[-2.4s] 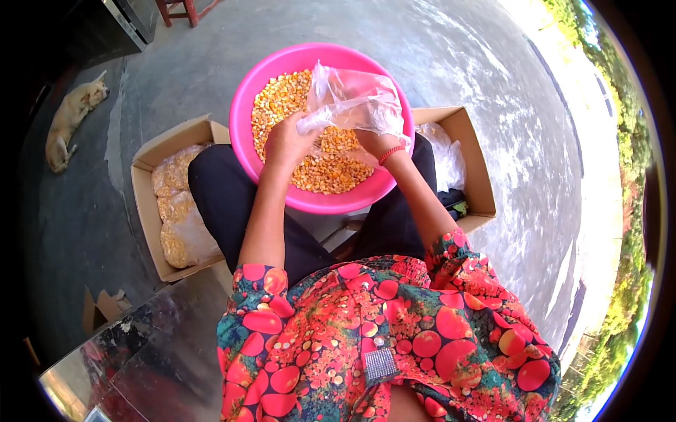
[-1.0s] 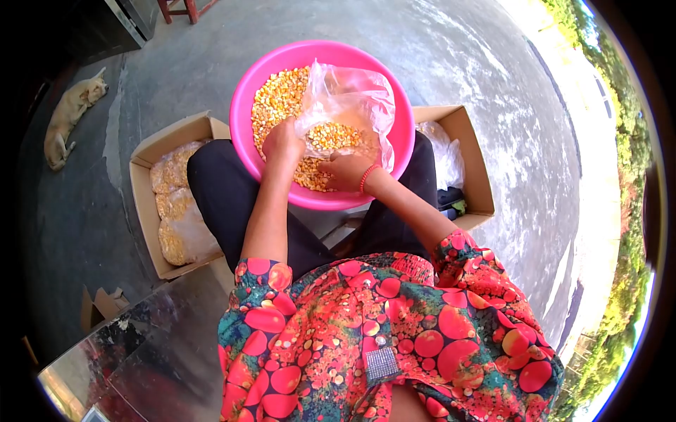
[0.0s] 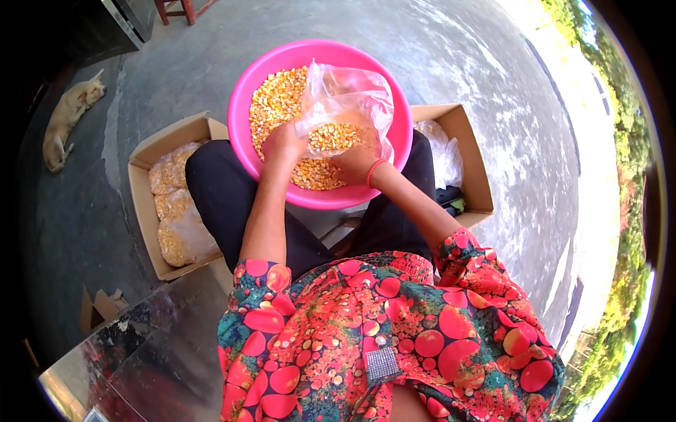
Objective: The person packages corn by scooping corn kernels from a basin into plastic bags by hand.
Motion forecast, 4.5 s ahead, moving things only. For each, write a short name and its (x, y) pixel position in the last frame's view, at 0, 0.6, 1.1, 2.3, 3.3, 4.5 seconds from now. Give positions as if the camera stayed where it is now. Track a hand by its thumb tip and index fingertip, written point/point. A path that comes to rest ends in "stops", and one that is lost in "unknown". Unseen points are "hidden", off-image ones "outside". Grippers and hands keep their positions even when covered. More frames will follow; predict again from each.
left hand: (305, 135)/(298, 127) (308, 125)/(302, 124) (307, 124)/(299, 122) (300, 116)/(293, 109) (304, 116)/(298, 115) (306, 117)/(300, 114)
right hand: (336, 172)/(336, 172) (316, 172)/(315, 175) (305, 178)/(298, 172) (309, 170)/(303, 169) (331, 118)/(327, 118) (334, 143)/(327, 143)

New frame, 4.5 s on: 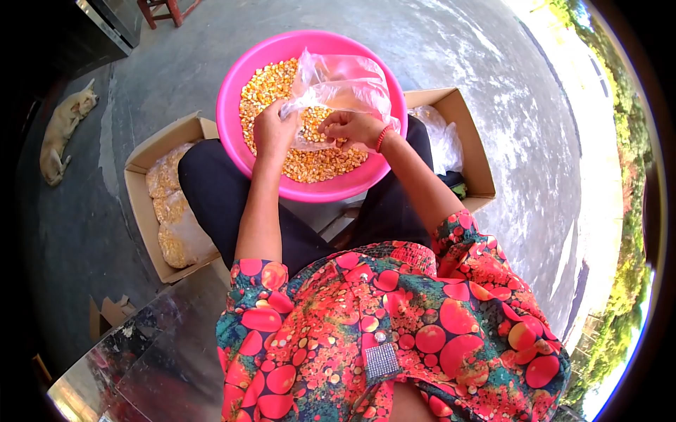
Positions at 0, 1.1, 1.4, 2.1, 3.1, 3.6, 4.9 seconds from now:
left hand: (296, 109)/(290, 106) (297, 109)/(291, 107) (292, 109)/(287, 106) (295, 108)/(288, 102) (296, 98)/(288, 89) stops
right hand: (326, 134)/(320, 134) (311, 170)/(312, 173) (307, 128)/(304, 129) (310, 179)/(308, 174) (332, 163)/(333, 159) (311, 165)/(313, 164) (304, 166)/(306, 169)

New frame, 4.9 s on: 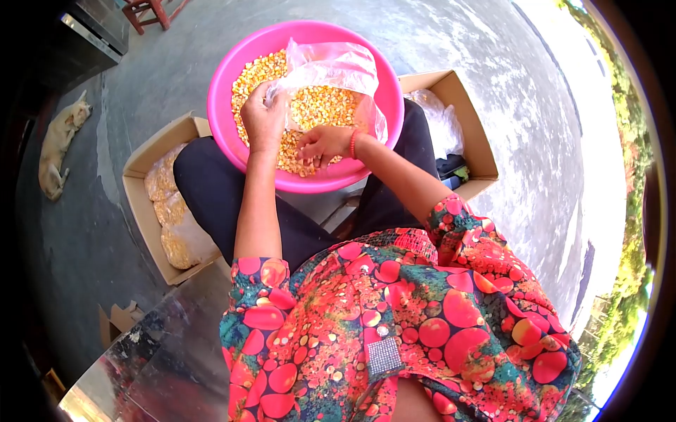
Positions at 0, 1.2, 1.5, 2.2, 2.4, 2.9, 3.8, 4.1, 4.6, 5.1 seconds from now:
right hand: (300, 157)/(302, 160) (310, 162)/(314, 164) (324, 100)/(320, 104) (301, 168)/(303, 165) (301, 164)/(302, 166) (314, 90)/(311, 87) (311, 158)/(308, 161) (328, 101)/(324, 93) (307, 161)/(305, 156) (318, 131)/(311, 128)

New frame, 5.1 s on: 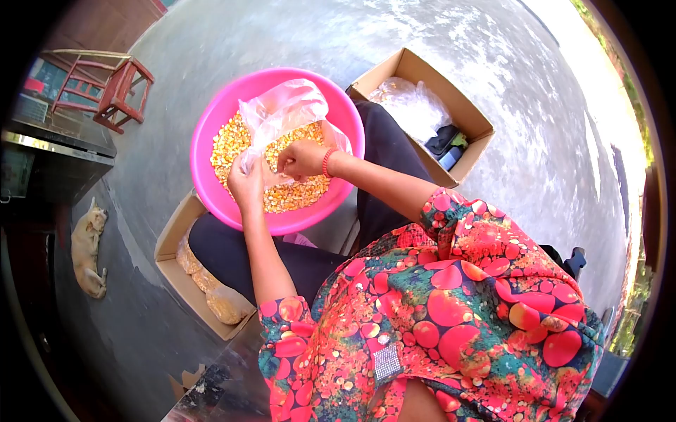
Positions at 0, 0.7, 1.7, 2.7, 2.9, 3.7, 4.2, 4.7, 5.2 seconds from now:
clear plastic bag with yellow smiley print: (288, 124) (290, 132) (286, 133) (248, 134) (265, 148) (291, 134) (302, 136) (247, 118) (293, 140)
left hand: (257, 157)/(249, 153) (260, 159)/(262, 162) (260, 186)/(258, 186) (205, 141)/(201, 124) (224, 163)/(223, 147) (280, 119)/(277, 112) (275, 113)/(276, 107) (176, 133)/(183, 130) (237, 155)/(245, 170)
right hand: (290, 174)/(284, 173) (308, 202)/(305, 194) (311, 185)/(299, 178) (283, 144)/(281, 139) (295, 199)/(298, 197) (301, 146)/(299, 152) (286, 152)/(285, 149) (284, 95)/(274, 80) (278, 196)/(273, 192)

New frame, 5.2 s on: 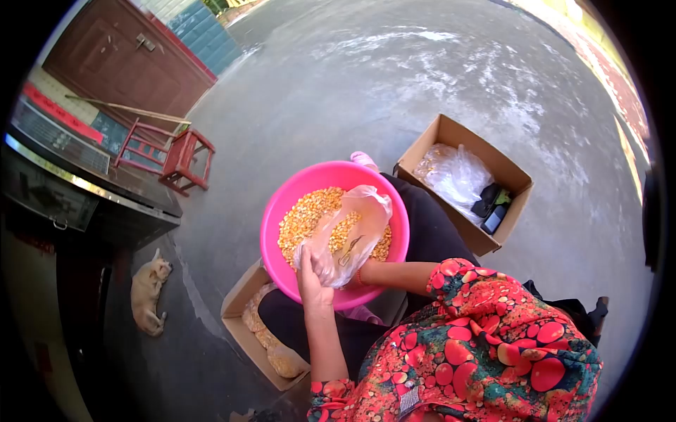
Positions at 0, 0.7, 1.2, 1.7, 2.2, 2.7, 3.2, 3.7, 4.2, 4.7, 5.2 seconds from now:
clear plastic bag with yellow smiley print: (349, 234) (330, 248) (331, 248) (330, 250) (328, 249) (321, 251) (329, 255) (328, 249) (318, 256) (320, 245) (300, 266)
left hand: (304, 247)/(311, 259) (294, 256)/(305, 256) (304, 259)/(305, 253) (300, 262)/(306, 257) (284, 265)/(294, 262) (286, 261)/(295, 258) (289, 265)/(299, 262) (283, 264)/(292, 260) (281, 264)/(285, 257) (300, 233)/(295, 222) (346, 246)/(330, 232)
right hand: (339, 274)/(334, 269) (332, 262)/(335, 262) (369, 278)/(373, 279) (354, 266)/(343, 258) (354, 271)/(361, 276) (345, 250)/(339, 248) (345, 289)/(339, 286) (352, 278)/(355, 281) (341, 242)/(326, 231) (326, 234)/(309, 222) (278, 262)/(274, 259)

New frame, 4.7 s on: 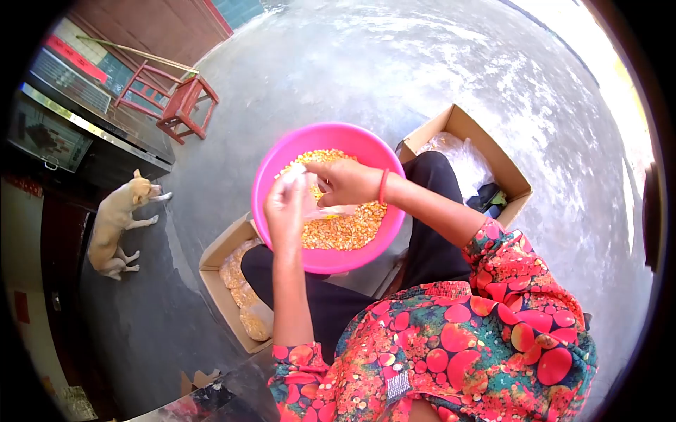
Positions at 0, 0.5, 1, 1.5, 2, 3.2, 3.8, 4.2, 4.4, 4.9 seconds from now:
clear plastic bag with yellow smiley print: (317, 197) (292, 218) (211, 253) (229, 299) (255, 318) hidden hidden hidden hidden hidden
left hand: (298, 180)/(295, 169) (341, 207)/(326, 191) (196, 238)/(211, 238) (220, 305)/(213, 304) (281, 301)/(279, 297) (249, 252)/(249, 247) (246, 253)/(247, 248) (237, 255)/(245, 249) stops
right hand: (325, 187)/(309, 172) (273, 203)/(268, 201) (341, 156)/(329, 154) (374, 178)/(369, 178) (410, 186)/(403, 186) (438, 173)/(437, 158) (439, 184)/(448, 157) (450, 170)/(451, 146) (484, 129)/(485, 105) (432, 168)/(433, 154)

